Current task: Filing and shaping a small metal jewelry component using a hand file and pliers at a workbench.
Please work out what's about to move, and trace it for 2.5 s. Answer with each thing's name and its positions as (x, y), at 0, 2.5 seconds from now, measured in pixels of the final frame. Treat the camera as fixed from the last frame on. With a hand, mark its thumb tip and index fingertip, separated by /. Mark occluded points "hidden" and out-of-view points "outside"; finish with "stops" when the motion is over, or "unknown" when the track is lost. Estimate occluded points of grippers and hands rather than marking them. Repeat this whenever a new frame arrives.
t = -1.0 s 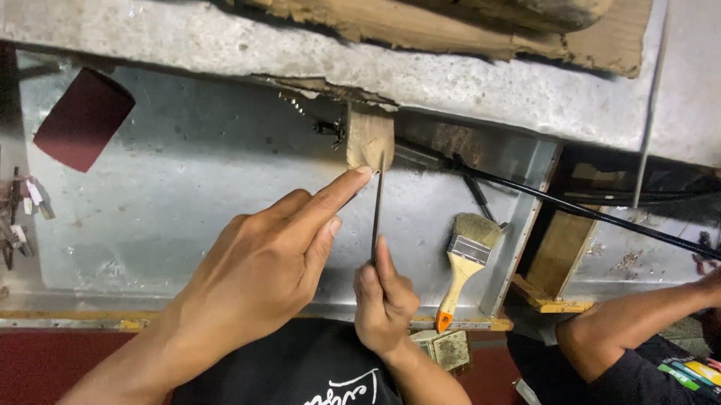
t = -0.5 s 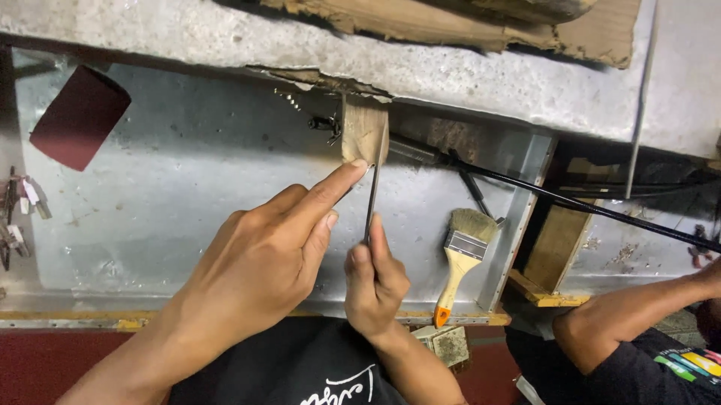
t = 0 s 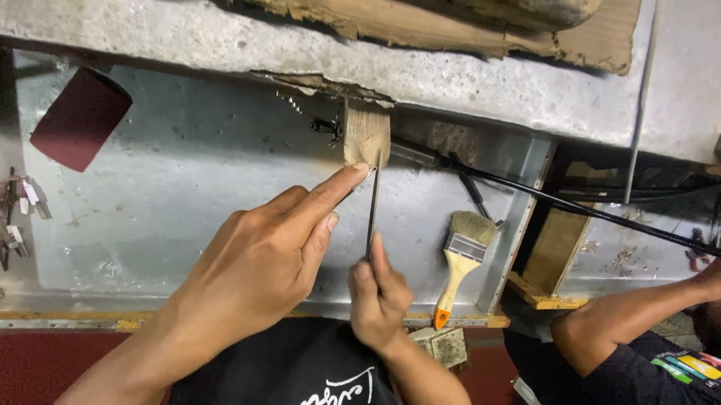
left hand: (328, 223)/(356, 163) outside
right hand: (362, 268)/(380, 238) (378, 260)/(383, 254)

